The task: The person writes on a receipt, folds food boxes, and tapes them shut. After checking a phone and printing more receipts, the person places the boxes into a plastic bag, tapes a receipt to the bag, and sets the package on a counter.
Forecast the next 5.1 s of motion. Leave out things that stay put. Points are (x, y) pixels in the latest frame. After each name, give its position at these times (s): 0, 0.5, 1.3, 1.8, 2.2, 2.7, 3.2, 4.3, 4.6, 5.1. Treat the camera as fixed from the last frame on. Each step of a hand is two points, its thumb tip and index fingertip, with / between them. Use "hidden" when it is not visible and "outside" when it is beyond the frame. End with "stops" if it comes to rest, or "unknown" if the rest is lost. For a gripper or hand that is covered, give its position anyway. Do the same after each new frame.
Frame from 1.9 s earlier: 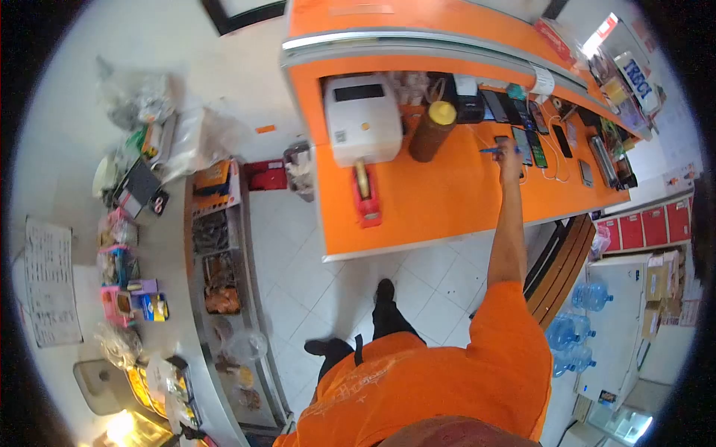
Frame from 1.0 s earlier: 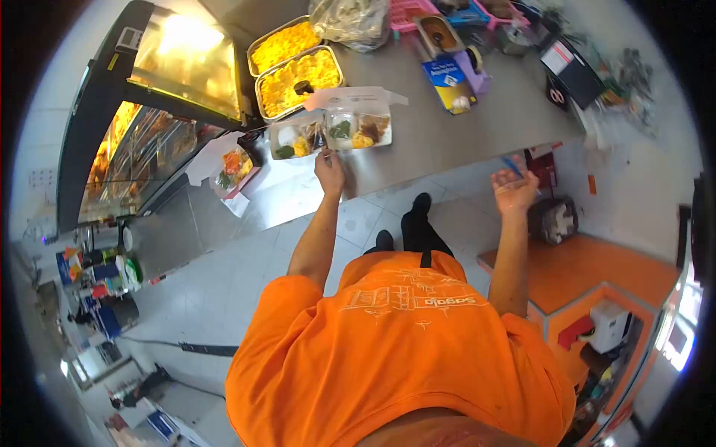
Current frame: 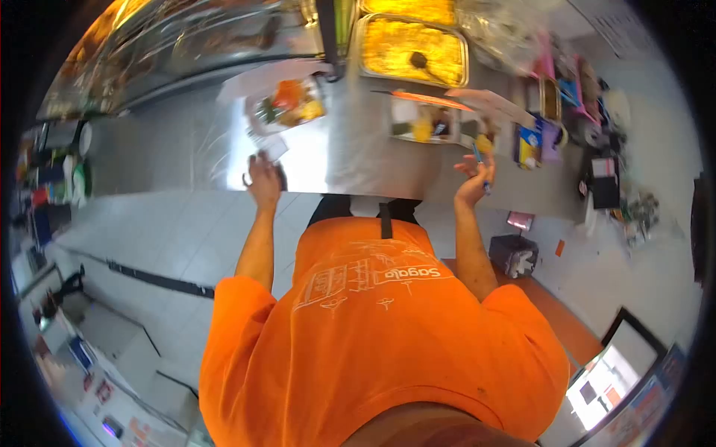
blue pen: (482, 169) (286, 150) (350, 133) (357, 111) stops
red food box: (284, 103) (284, 103) (267, 103) (284, 108) (292, 104) (294, 108) (302, 110) (294, 107) (294, 112) (289, 115)
short white receipt: (271, 146) (276, 150) (286, 151) (286, 151) (286, 151) (286, 151) (286, 151) (286, 151) (286, 151) (278, 155)
left hand: (275, 163)/(262, 153) (268, 164)/(257, 149) (230, 121)/(219, 108) (264, 124)/(248, 112) (256, 124)/(250, 113) (249, 113)/(260, 110) (266, 124)/(263, 111) (286, 145)/(286, 118) (275, 146)/(263, 117) (270, 149)/(255, 151)
right hand: (482, 162)/(477, 151) (271, 147)/(273, 149) (343, 137)/(338, 126) (301, 100)/(308, 87) (310, 94)/(310, 91) (319, 90)/(322, 90) (326, 99)/(326, 95) (309, 131)/(298, 119) (311, 127)/(305, 120) (389, 131)/(393, 120)

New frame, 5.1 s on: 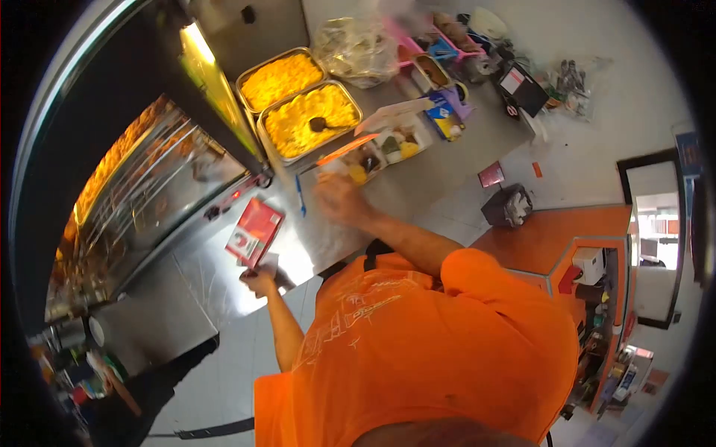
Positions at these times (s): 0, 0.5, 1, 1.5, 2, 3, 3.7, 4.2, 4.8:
red food box: (255, 231) (255, 231) (253, 225) (277, 226) (279, 237) (462, 163) (471, 155) (478, 156) (484, 152)
short white receipt: (266, 266) (245, 235) (239, 215) hidden hidden (465, 166) (473, 153) (481, 154) (487, 149)
left hand: (257, 265)/(246, 273) (250, 248)/(241, 236) (272, 241)/(242, 213) (291, 242)/(269, 224) (287, 244)/(262, 226) (471, 162)/(472, 151) (479, 163)/(473, 143) (492, 161)/(481, 141) (495, 165)/(486, 144)
right hand: (329, 194)/(326, 185) (471, 104)/(469, 106) (478, 122)/(477, 121) (328, 203)/(330, 213) (283, 237)/(297, 235) (473, 154)/(467, 147) (476, 114)/(475, 115) (476, 142)/(479, 143) (479, 117)/(479, 118)

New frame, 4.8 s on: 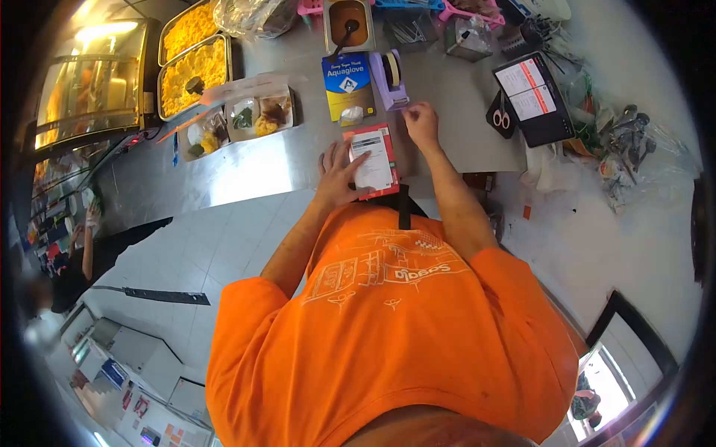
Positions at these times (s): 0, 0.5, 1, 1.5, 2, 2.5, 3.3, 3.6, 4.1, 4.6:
red food box: (371, 162) (377, 162) (464, 106) (471, 96) stops
short white receipt: (371, 161) (379, 161) (467, 106) (474, 97) stops
white printed receipt: hidden hidden hidden hidden hidden (472, 406) (440, 427) (464, 440) (475, 432) (469, 417)
left hand: (371, 189)/(368, 154) (376, 190)/(376, 154) (461, 133)/(464, 104) (435, 326)/(438, 327) (441, 407)/(452, 408) (465, 390)/(476, 389) (442, 429)/(447, 424) (466, 446)/(476, 444) (478, 438)/(485, 442) (479, 433)/(482, 437)
right hand: (406, 107)/(408, 109) (392, 186)/(409, 192) (442, 148)/(448, 145) (435, 395)/(438, 393) (493, 393)/(494, 390) (458, 413)/(462, 408) (441, 408)/(448, 408) (450, 438)/(457, 433) (474, 428)/(475, 423) (469, 420)/(471, 416)

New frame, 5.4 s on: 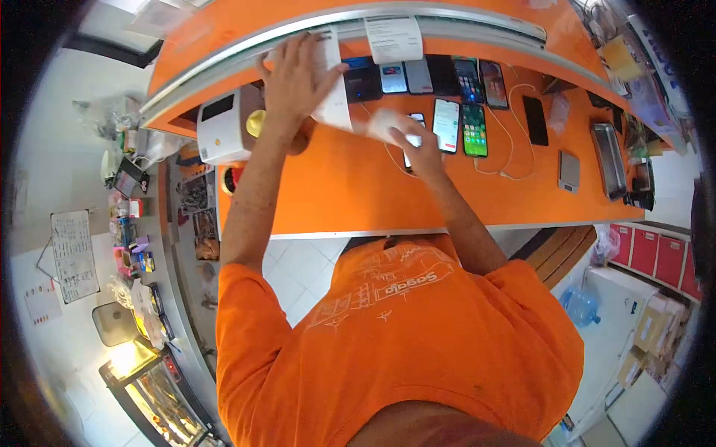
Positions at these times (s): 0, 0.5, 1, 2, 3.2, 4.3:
blue pen: hidden hidden hidden (164, 355) (179, 357) (175, 350)
white printed receipt: (390, 126) (467, 139) (324, 168) (195, 365) (185, 354) (185, 354)
white receipt with QR code: (328, 76) (320, 48) (300, 65) hidden hidden hidden
left hand: (344, 68)/(317, 37) (340, 62)/(309, 32) (284, 231)/(253, 197) (195, 362)/(192, 370) (185, 355)/(181, 357) (185, 354)/(181, 358)
right hand: (392, 133)/(400, 119) (427, 164)/(465, 140) (335, 196)/(330, 163) (179, 337)/(178, 338) (178, 357)/(180, 357) (174, 350)/(178, 350)

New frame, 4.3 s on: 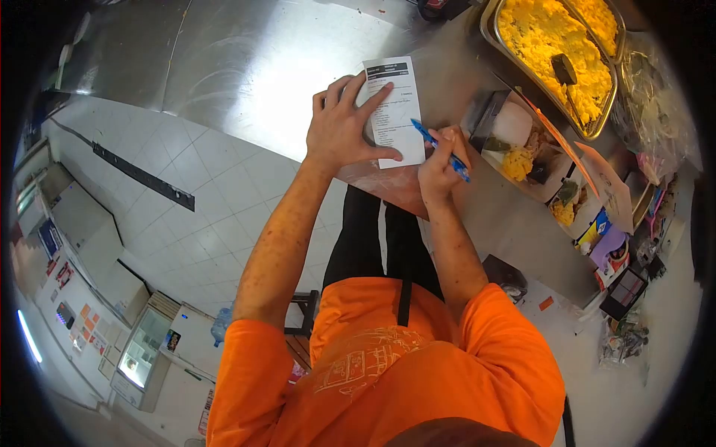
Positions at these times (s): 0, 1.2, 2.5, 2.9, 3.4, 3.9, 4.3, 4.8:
blue pen: (441, 151) (418, 147) (399, 102) stops
orange Mang Katsu food box: (576, 201) (576, 201) (569, 218) (560, 233) (551, 231) (560, 241) (560, 236) (579, 246)
left hand: (400, 158)/(391, 88) (401, 168)/(393, 87) (574, 234)/(565, 205) (561, 248)/(546, 226) (545, 243)/(555, 220) (541, 268)/(568, 265) (548, 270)/(573, 260) (566, 289)/(595, 282)
right hand: (444, 132)/(432, 141) (418, 146)/(420, 131) (588, 235)/(592, 223) (594, 248)/(586, 235) (575, 251)/(583, 237) (571, 275)/(575, 269) (608, 280)/(611, 276) (594, 268)/(594, 265)

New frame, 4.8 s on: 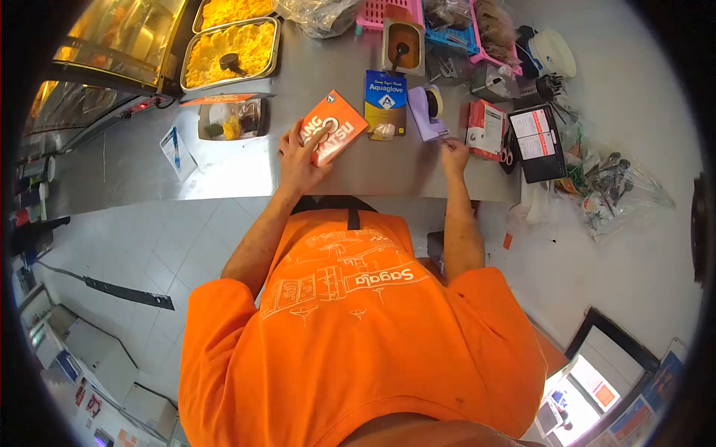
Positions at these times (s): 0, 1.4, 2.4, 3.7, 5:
orange Mang Katsu food box: (330, 129) (317, 90) stops
orange Mang Katsu food box: (232, 117) (233, 119) (241, 149) (226, 143) (235, 154)
left hand: (328, 164)/(331, 130) (212, 121)/(201, 112) (206, 152)/(210, 142) (192, 148)/(190, 126) (196, 153)/(203, 145)
right hand: (441, 142)/(441, 141) (260, 98)/(271, 91) (264, 136)/(272, 132) (253, 138)/(259, 127) (256, 148)/(265, 145)

